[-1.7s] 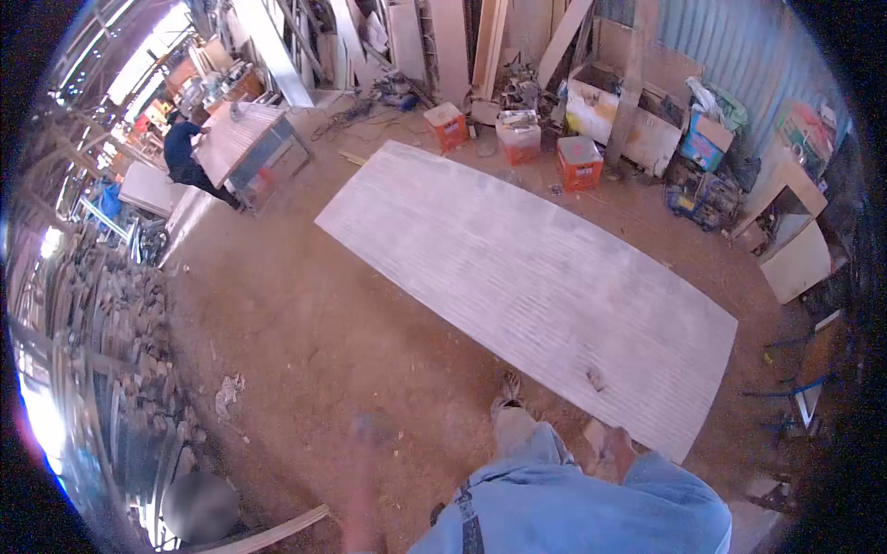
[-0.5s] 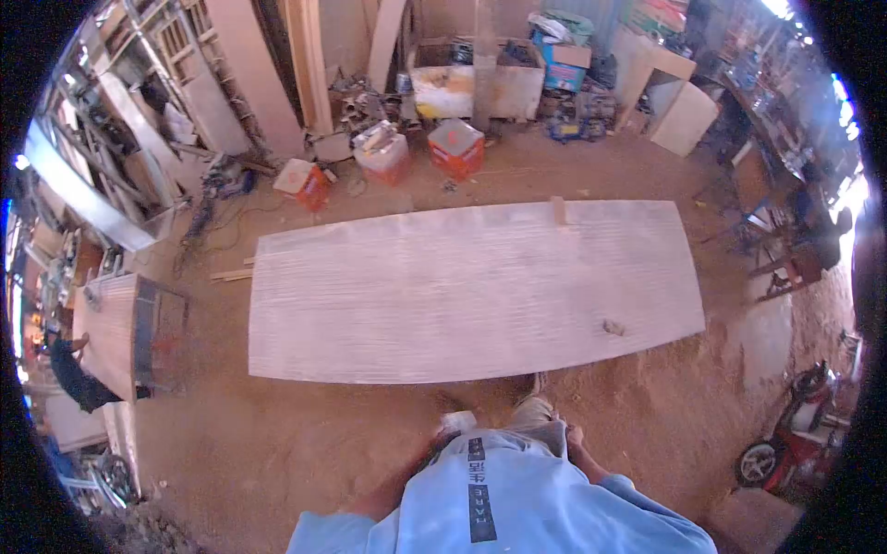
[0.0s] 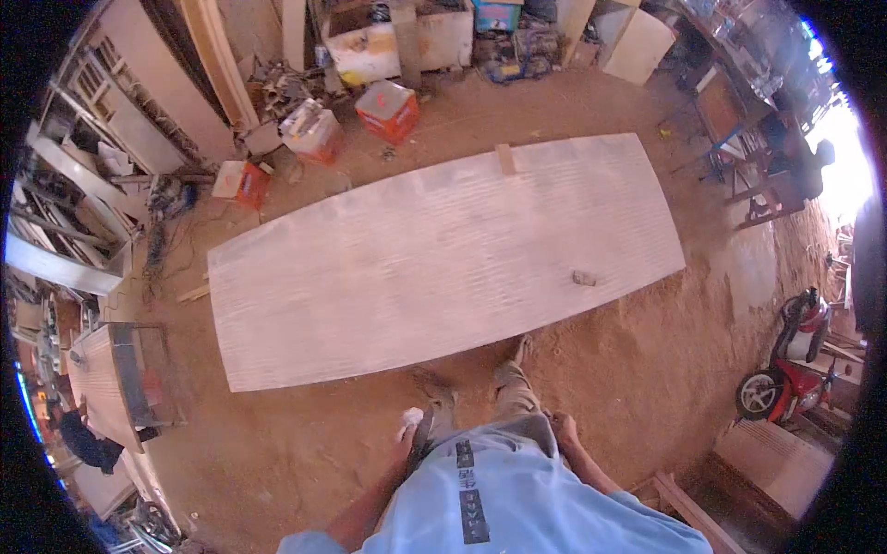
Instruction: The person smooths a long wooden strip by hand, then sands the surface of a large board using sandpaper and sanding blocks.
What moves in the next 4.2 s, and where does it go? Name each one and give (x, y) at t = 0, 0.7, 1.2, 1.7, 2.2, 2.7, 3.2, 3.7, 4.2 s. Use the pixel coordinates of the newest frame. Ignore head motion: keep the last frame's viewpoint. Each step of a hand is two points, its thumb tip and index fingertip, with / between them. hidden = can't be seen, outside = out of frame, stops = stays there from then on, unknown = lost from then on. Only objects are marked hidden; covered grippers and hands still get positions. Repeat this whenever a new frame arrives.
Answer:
worn grey sandpaper sheet: (410, 421) (438, 290) (436, 292) (447, 297) (473, 334) (474, 335) (482, 340) stops
small folded sandpaper piece: (557, 422) (547, 377) (557, 395) (542, 388) (505, 356) (506, 343) (508, 350) (497, 347) (485, 352)
left hand: (419, 430)/(419, 423) (435, 293)/(426, 283) (437, 296)/(426, 285) (437, 302)/(438, 299) (465, 331)/(466, 325) (467, 331)/(468, 319) (499, 354)/(501, 350) (490, 345)/(490, 343) (486, 352)/(486, 343)
right hand: (546, 418)/(550, 419) (554, 375)/(554, 375) (561, 389)/(565, 386) (543, 387)/(545, 384) (512, 352)/(509, 351) (514, 342)/(514, 337) (514, 347)/(517, 340) (504, 345)/(509, 342) (493, 351)/(493, 345)

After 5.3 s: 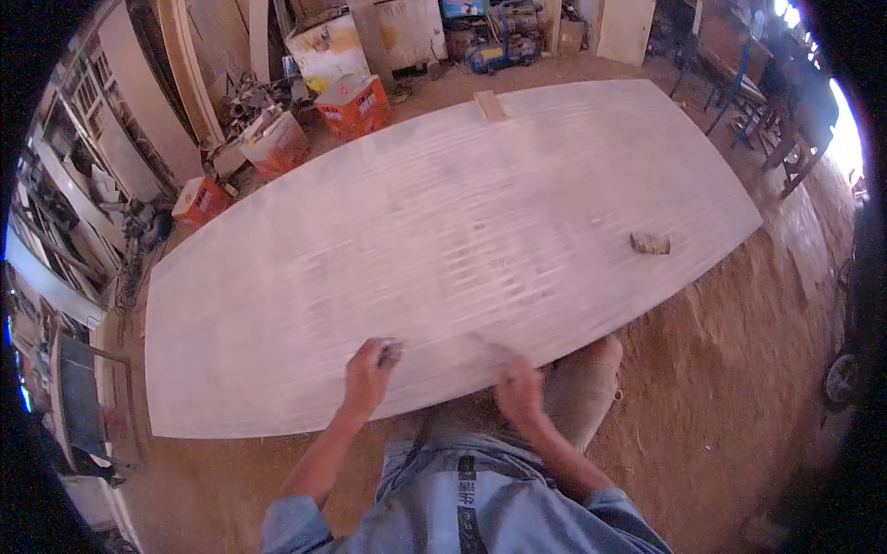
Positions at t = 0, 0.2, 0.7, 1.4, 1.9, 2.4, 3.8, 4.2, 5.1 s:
worn grey sandpaper sheet: (495, 352) (606, 301) (677, 244) (674, 243) (675, 244) (675, 244) (577, 252) (579, 261) (571, 271)
small folded sandpaper piece: (391, 350) (466, 314) (430, 334) (387, 346) (591, 261) (545, 288) (267, 378) (410, 334) (326, 350)
left hand: (396, 353)/(393, 343) (459, 320)/(460, 308) (429, 338)/(435, 329) (397, 346)/(396, 336) (592, 265)/(589, 257) (547, 290)/(550, 281) (272, 380)/(272, 374) (397, 345)/(402, 338) (319, 359)/(327, 349)
right hand: (496, 370)/(495, 352) (605, 326)/(612, 317) (677, 258)/(685, 253) (675, 260)/(681, 256) (677, 261)/(683, 255) (678, 258)/(684, 254) (575, 272)/(583, 254) (581, 280)/(583, 255) (578, 286)/(575, 261)

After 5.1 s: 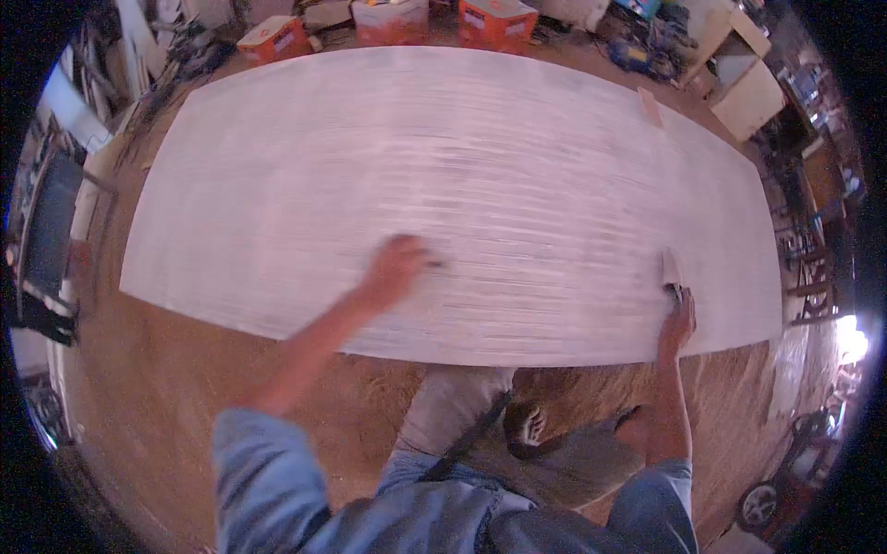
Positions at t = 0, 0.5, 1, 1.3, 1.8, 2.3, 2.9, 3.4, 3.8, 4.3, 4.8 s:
small folded sandpaper piece: (432, 263) (580, 263) (327, 242) (621, 267) (332, 235) (625, 256) (562, 250) (354, 224) (577, 240) (306, 215) (645, 248)
left hand: (419, 270)/(434, 262) (565, 266)/(566, 262) (321, 246)/(329, 237) (610, 269)/(608, 267) (339, 246)/(343, 234) (611, 259)/(612, 253) (550, 250)/(554, 248) (346, 230)/(354, 222) (563, 239)/(565, 237) (309, 222)/(313, 214) (630, 248)/(629, 246)

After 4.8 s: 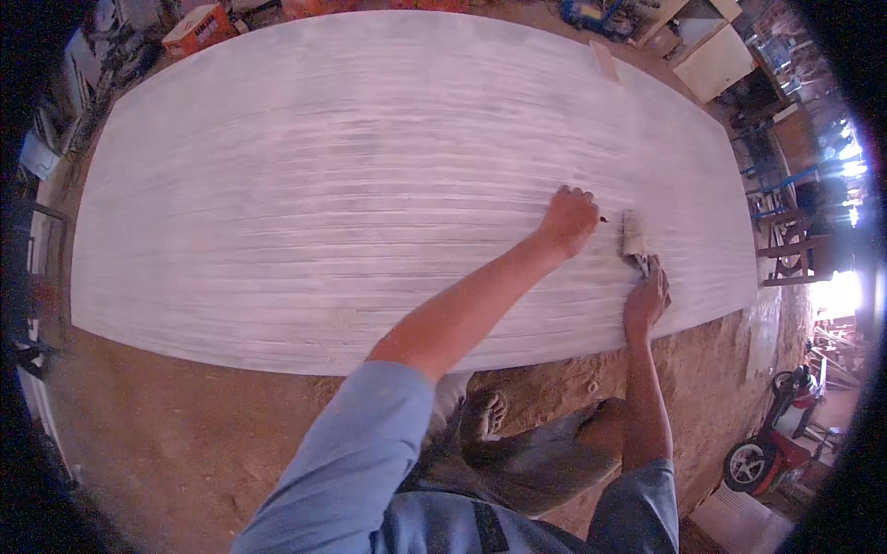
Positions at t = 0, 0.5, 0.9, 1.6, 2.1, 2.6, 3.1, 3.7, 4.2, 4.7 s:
worn grey sandpaper sheet: (646, 266) (648, 265) (649, 264) (648, 265) (649, 266) (644, 263) (648, 263) (691, 263) stops
small folded sandpaper piece: (601, 219) (324, 215) (622, 221) (452, 240) (369, 249) (620, 241) (459, 243) (457, 245) (624, 251) (475, 244)
left hand: (584, 220)/(582, 217) (316, 221)/(334, 205) (609, 221)/(607, 215) (431, 246)/(447, 237) (360, 252)/(378, 241) (609, 244)/(611, 239) (456, 250)/(461, 237) (454, 251)/(468, 242) (611, 251)/(617, 242) (467, 251)/(479, 239)
right hand: (647, 282)/(654, 260) (648, 281)/(657, 259) (648, 282)/(656, 257) (648, 282)/(659, 258) (646, 284)/(657, 258) (649, 285)/(657, 261) (653, 282)/(660, 263) (694, 281)/(700, 266) stops

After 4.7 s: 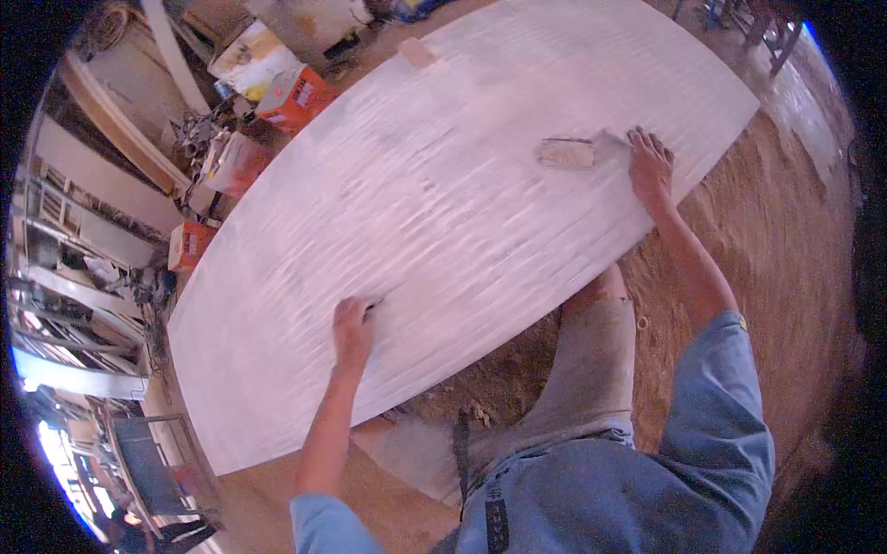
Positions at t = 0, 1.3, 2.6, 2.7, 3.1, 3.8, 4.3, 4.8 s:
worn grey sandpaper sheet: (618, 141) (625, 132) stops
small folded sandpaper piece: (370, 306) (572, 162) (346, 341) (330, 352) (498, 233) (483, 244) (454, 261) (578, 171)
curled beige sandpaper piece: (567, 152) (572, 147) (583, 125) stops
left hand: (368, 313)/(369, 301) (566, 171)/(566, 162) (351, 345)/(349, 334) (333, 356)/(332, 343) (482, 250)/(479, 239) (479, 253)/(479, 240) (452, 269)/(449, 257) (569, 178)/(568, 175)

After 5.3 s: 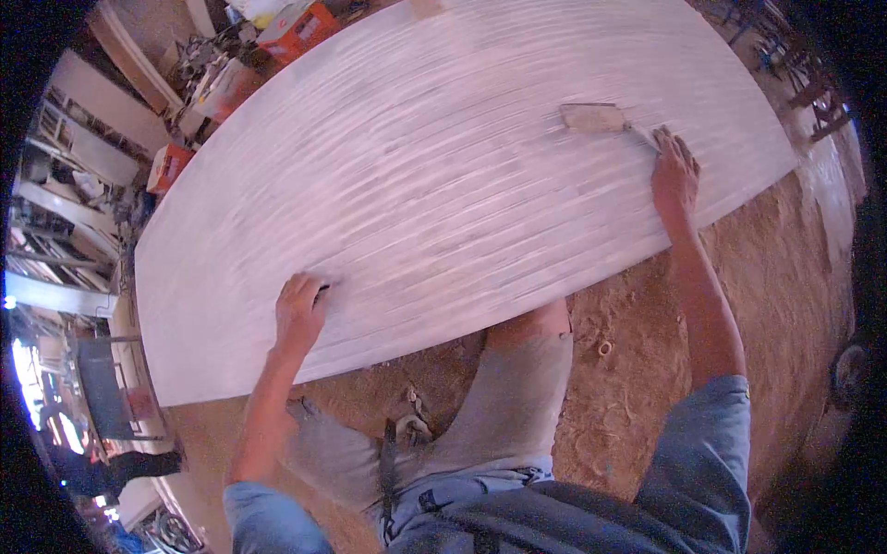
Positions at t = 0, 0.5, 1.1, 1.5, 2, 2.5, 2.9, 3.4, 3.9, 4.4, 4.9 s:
worn grey sandpaper sheet: (649, 138) (648, 140) (647, 139) (649, 137) (650, 138) (649, 139) (648, 138) (647, 138) (653, 139) (654, 136) (652, 162)
small folded sandpaper piece: (323, 288) (553, 196) (504, 217) (438, 242) (424, 248) (288, 323) (597, 194) (252, 336) (525, 238) (307, 315) (227, 347)
left hand: (327, 296)/(326, 283) (533, 208)/(533, 195) (492, 229)/(499, 209) (433, 252)/(429, 235) (409, 258)/(418, 244) (297, 325)/(297, 314) (580, 205)/(578, 192) (259, 339)/(257, 330) (510, 247)/(512, 236) (307, 320)/(310, 312) (236, 347)/(238, 338)
right hand: (666, 156)/(661, 133) (665, 158)/(661, 132) (663, 158)/(661, 132) (662, 155)/(657, 131) (662, 153)/(658, 128) (664, 156)/(661, 131) (666, 154)/(662, 131) (664, 156)/(659, 131) (667, 154)/(663, 129) (665, 153)/(664, 127) (664, 190)/(663, 165)

